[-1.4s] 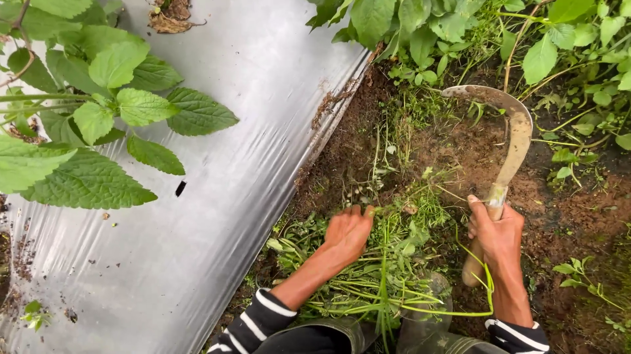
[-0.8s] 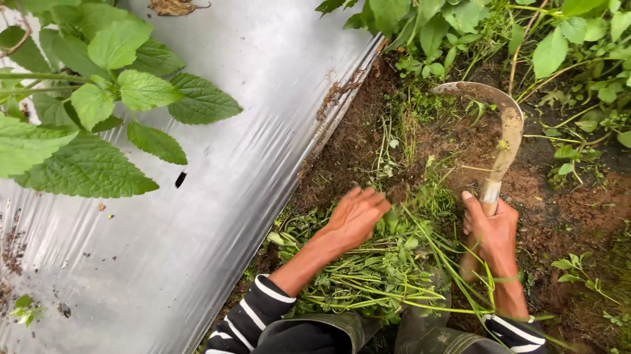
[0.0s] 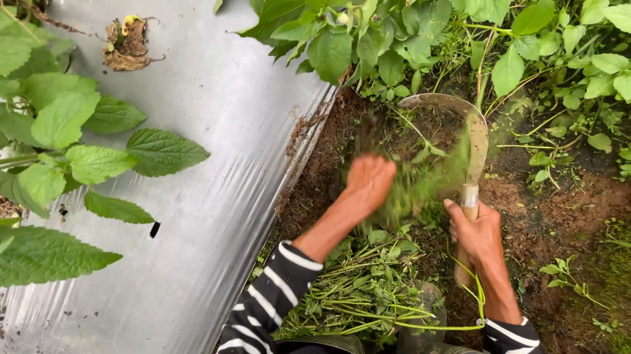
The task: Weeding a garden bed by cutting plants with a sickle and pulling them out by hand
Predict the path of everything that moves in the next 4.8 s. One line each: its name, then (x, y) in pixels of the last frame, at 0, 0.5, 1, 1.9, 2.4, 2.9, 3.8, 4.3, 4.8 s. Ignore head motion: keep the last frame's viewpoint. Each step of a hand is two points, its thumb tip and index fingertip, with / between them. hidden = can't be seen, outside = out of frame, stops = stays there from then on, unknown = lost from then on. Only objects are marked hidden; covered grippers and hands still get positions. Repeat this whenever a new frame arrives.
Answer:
curved sickle with wooden handle: (473, 178) (491, 174) (490, 178) (479, 176) (480, 179) (456, 192) (464, 208) (407, 250) (503, 208)
bunch of green weeds and grass: (419, 185) (420, 159) (411, 216) (411, 224) (413, 179) (415, 215) (416, 237) (371, 246) (366, 246)
left hand: (384, 176)/(384, 181) (393, 132)/(399, 128) (380, 193)/(383, 195) (384, 222)/(393, 200) (370, 176)/(371, 145) (384, 193)/(400, 171) (394, 230)/(402, 197) (347, 241)/(348, 227) (364, 246)/(350, 213)
right hand: (449, 204)/(457, 219) (465, 196)/(471, 214) (463, 199)/(470, 215) (453, 203)/(455, 212) (451, 203)/(452, 210) (454, 217)/(453, 225) (449, 240)/(450, 248) (423, 283)/(427, 287) (485, 246)/(498, 257)

